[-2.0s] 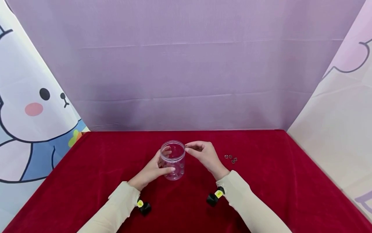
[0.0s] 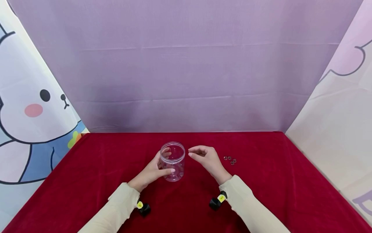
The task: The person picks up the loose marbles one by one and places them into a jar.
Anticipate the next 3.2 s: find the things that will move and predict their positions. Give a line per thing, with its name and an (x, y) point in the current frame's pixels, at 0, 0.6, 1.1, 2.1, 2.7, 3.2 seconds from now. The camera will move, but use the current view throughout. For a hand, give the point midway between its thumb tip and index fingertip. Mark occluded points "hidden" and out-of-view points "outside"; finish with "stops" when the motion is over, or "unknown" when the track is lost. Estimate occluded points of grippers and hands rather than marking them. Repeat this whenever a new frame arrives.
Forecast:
right hand: (188, 153) (199, 156) (209, 157) (226, 155) (235, 154) (235, 156)

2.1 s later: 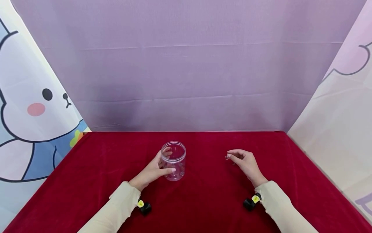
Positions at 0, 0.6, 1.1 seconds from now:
right hand: (227, 154) (236, 154) (236, 156)

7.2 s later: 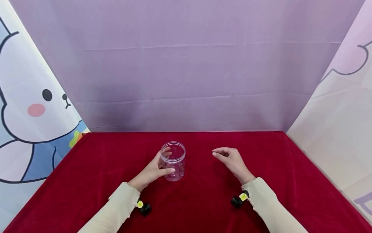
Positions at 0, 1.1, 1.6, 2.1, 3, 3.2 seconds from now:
small shiny gray marble: (213, 152) (202, 152) (196, 150) (192, 148) (184, 147) (182, 147)
right hand: (212, 153) (200, 153) (195, 151) (191, 149) (182, 148) (181, 148)

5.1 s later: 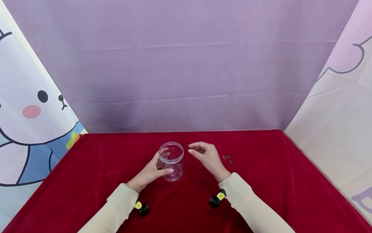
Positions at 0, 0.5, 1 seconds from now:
right hand: (188, 149) (197, 150) (203, 152)

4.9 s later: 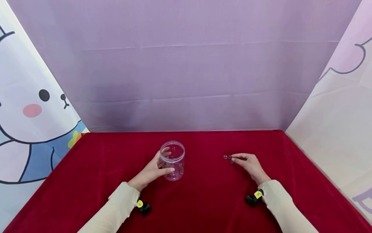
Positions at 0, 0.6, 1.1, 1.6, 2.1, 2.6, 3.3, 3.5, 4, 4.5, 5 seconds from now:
small shiny gray marble: (231, 162) (232, 162) (232, 162) (232, 162) (232, 162) (231, 161) (230, 159) (229, 158) (225, 156) (218, 156) (215, 154)
right hand: (231, 158) (230, 161) (230, 163) (230, 163) (230, 163) (230, 162) (229, 160) (228, 159) (224, 158) (218, 158) (214, 156)

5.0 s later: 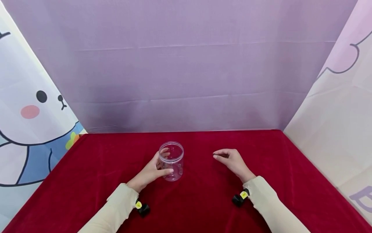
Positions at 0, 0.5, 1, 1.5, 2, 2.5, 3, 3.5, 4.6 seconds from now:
small shiny gray marble: (214, 154) (209, 152) (206, 152) (201, 150) (198, 150) (194, 149) (190, 149) (186, 146) (180, 146)
right hand: (213, 156) (208, 154) (204, 153) (200, 152) (197, 151) (193, 150) (188, 150) (184, 147) (178, 148)

